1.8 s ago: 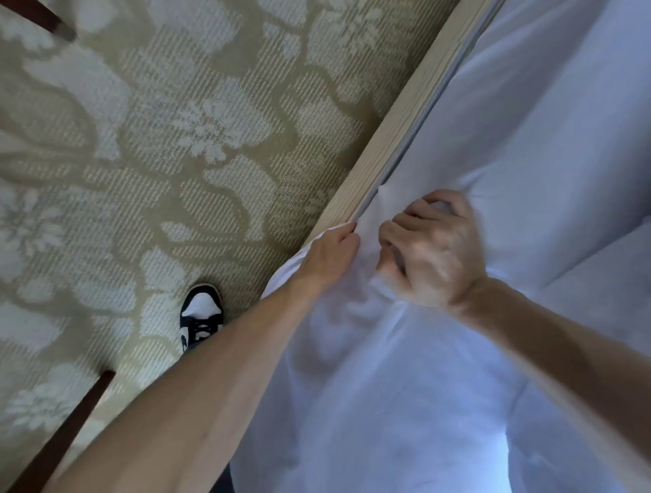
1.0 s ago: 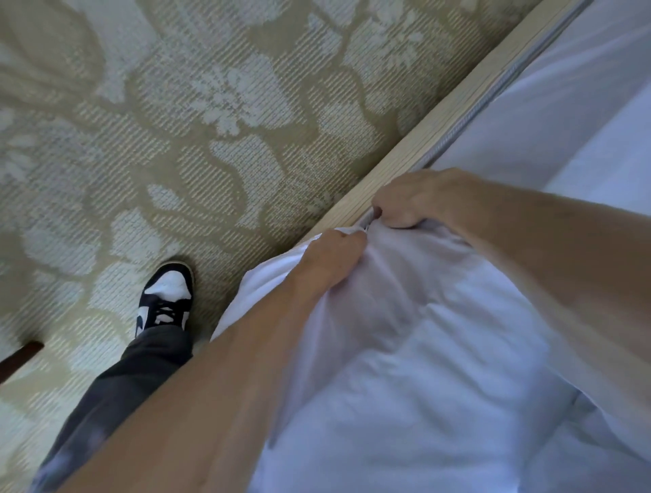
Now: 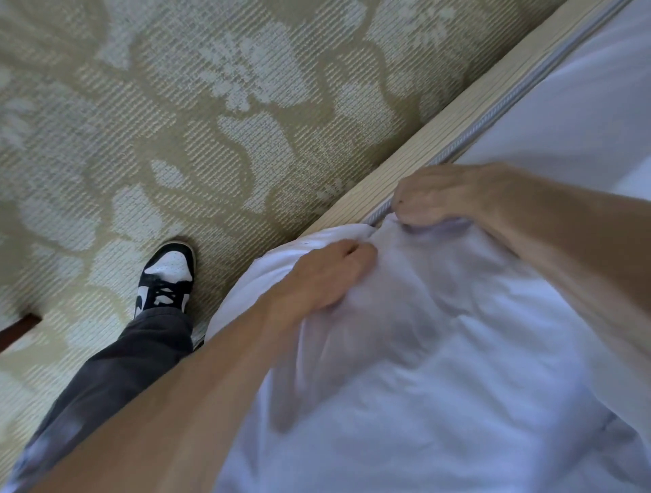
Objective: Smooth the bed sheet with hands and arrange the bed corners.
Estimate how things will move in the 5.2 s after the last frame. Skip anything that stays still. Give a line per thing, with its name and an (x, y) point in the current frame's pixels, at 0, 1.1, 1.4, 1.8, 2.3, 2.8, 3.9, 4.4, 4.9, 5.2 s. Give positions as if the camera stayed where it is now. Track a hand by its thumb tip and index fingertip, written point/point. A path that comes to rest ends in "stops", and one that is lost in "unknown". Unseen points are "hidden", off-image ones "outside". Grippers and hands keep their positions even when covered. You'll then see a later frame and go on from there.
white bed sheet: (448, 325) (435, 345) (423, 341) (401, 344) (392, 349) (386, 338) (362, 390) (383, 398) (388, 405) (392, 380)
left hand: (370, 243)/(366, 254) (315, 267)/(320, 259) (330, 259)/(324, 240) (320, 258)/(322, 257) (320, 270)/(325, 276) (326, 268)/(322, 273) (260, 322)/(247, 325) (251, 323)/(218, 342) (264, 321)/(245, 342) (272, 318)/(282, 351)
right hand: (405, 219)/(410, 225) (376, 243)/(355, 260) (363, 228)/(341, 243) (358, 222)/(332, 248) unknown

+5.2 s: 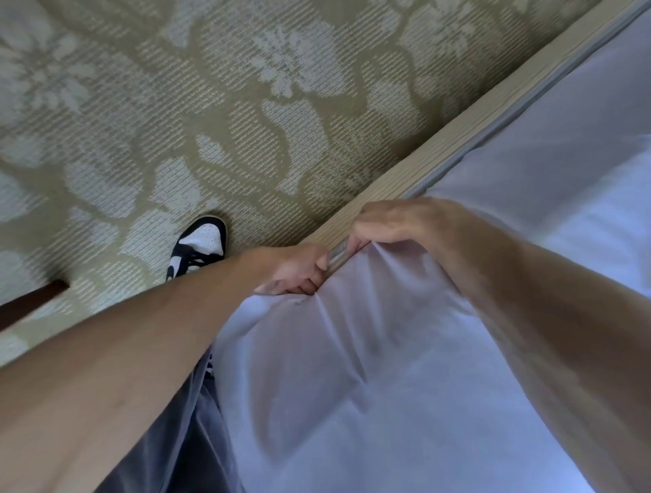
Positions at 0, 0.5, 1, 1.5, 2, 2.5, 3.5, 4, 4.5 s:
white bed sheet: (448, 325) (471, 326) (490, 326) (512, 337) (480, 340) (500, 340) (428, 371) (421, 366) (408, 362)
left hand: (326, 273)/(333, 306) (348, 246)/(322, 273) (398, 234)/(397, 263) (298, 302)/(286, 330) (294, 289)/(291, 315) (323, 282)/(303, 297) (282, 324)/(264, 338) (267, 320)/(278, 334) (287, 315)/(276, 348)
right hand: (353, 248)/(363, 254) (423, 225)/(416, 236) (407, 229)/(403, 228) (387, 269)/(396, 301) (395, 260)/(388, 286) (382, 267)/(384, 286) (319, 288)/(317, 294) unknown

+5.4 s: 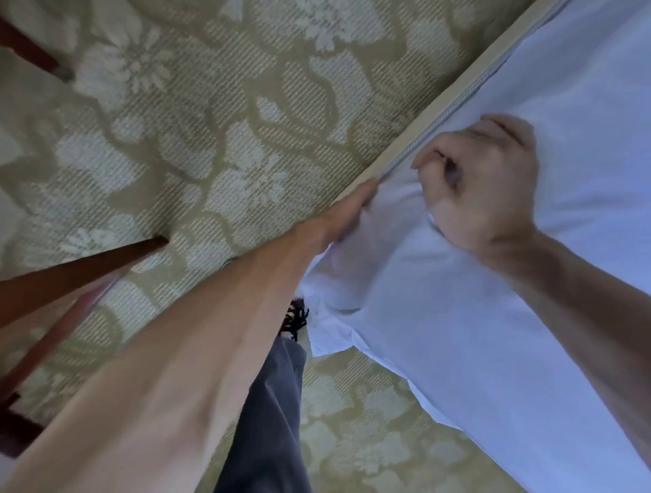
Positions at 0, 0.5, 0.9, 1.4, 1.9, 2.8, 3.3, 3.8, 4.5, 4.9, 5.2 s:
white bed sheet: (498, 285) (464, 295) (440, 321) (455, 326) (477, 365) (469, 391) (435, 346) (444, 360) (456, 368) (445, 373) (447, 365)
left hand: (382, 177)/(387, 209) (324, 237)/(335, 229) (323, 257)/(326, 274) (339, 265)/(338, 242) (329, 283)/(344, 283) (318, 279)/(351, 283) (304, 266)/(348, 283) (321, 284)/(345, 281) (333, 282)/(367, 284) (342, 312)/(346, 311) (346, 290)/(346, 299)
right hand: (441, 149)/(433, 169) (443, 143)/(442, 160) (442, 158)/(451, 149) (431, 299)/(439, 251) (454, 372)/(493, 333) (391, 406)/(398, 399) (340, 288)/(331, 279) (384, 334)/(386, 314) (395, 339)/(400, 315) (367, 325)/(370, 330) (391, 344)/(391, 321)

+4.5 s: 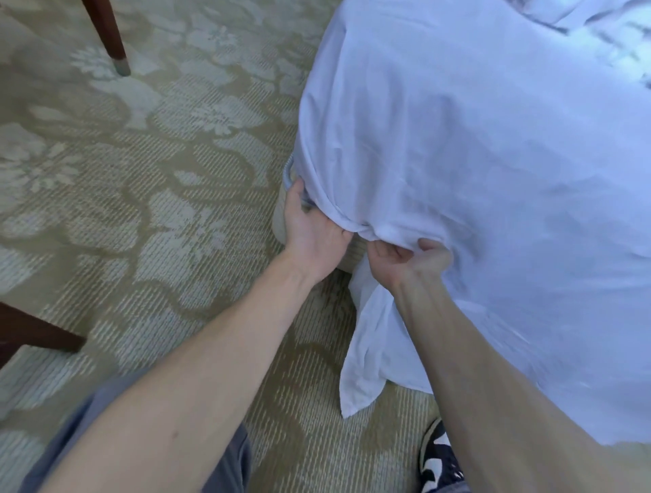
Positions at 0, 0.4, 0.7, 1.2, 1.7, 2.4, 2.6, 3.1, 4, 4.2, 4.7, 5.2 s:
white bed sheet: (478, 183) (474, 198) (470, 195) (488, 201) (499, 200) (503, 200) (511, 199) (508, 186) (530, 211) (525, 212) (523, 209) (520, 200)
left hand: (309, 173)/(345, 175) (339, 226)/(342, 230) (330, 209)/(336, 218) (340, 222)/(346, 215) (325, 185)/(348, 181) (328, 206)/(343, 215) (324, 192)/(348, 214) (321, 178)/(361, 180) (394, 233)/(401, 231) (378, 214)/(396, 228) (409, 188)/(414, 193) (378, 206)/(396, 230)
right hand: (411, 237)/(398, 222) (373, 238)/(380, 233) (409, 236)/(394, 221) (401, 258)/(385, 244) (435, 233)/(405, 227) (423, 246)/(398, 244) (441, 247)/(399, 246) (435, 234)/(416, 215) (410, 276)/(391, 280) (393, 283)/(373, 289) (406, 261)/(407, 258) (474, 270)/(438, 264)

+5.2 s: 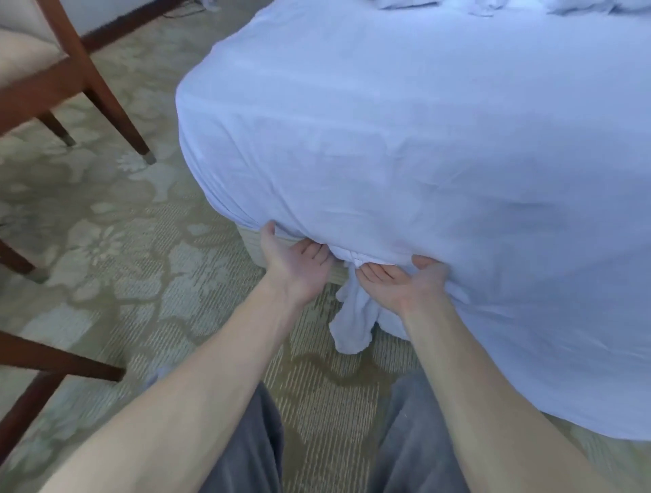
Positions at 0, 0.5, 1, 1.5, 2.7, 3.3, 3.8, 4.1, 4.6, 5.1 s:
white bed sheet: (427, 173) (420, 164) (434, 165) (446, 162) (462, 171) (464, 165) (465, 166) (474, 159) (481, 163) (492, 157)
left hand: (279, 215)/(323, 231) (268, 208)/(323, 217) (307, 224)/(334, 227) (303, 213)/(348, 211) (348, 228)/(377, 224) (340, 218)/(381, 211) (348, 238)/(371, 247) (360, 243)/(381, 253) (380, 243)/(397, 249) (371, 233)/(398, 231)
right hand: (404, 253)/(375, 254) (398, 235)/(381, 222) (395, 248)/(381, 244) (409, 234)/(393, 222) (442, 254)/(423, 246) (451, 244)/(439, 230) (451, 255)/(426, 249) (445, 268)/(417, 278) (473, 252)/(435, 249) (476, 248)/(445, 234)

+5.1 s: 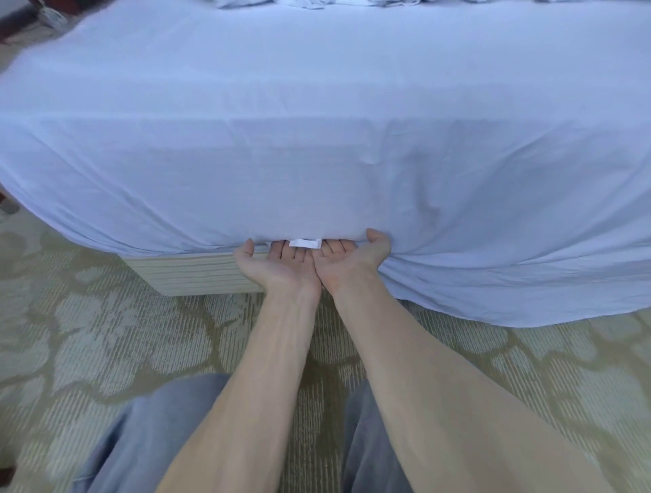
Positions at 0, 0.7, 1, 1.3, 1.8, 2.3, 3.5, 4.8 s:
white bed sheet: (351, 137) (340, 143) (341, 145) (346, 147) (332, 143) (326, 145) (456, 170) (449, 163)
left hand: (261, 232)/(292, 224) (263, 227)/(290, 213) (266, 231)/(293, 216) (261, 234)/(300, 233) (252, 222)/(282, 204) (240, 233)/(293, 233) (336, 239)/(358, 243) (341, 224)/(362, 197)
right hand: (360, 223)/(334, 218) (350, 221)/(340, 210) (351, 222)/(339, 212) (349, 232)/(340, 228) (351, 215)/(345, 200) (351, 220)/(342, 208) (433, 249)/(423, 247) (464, 227)/(451, 201)

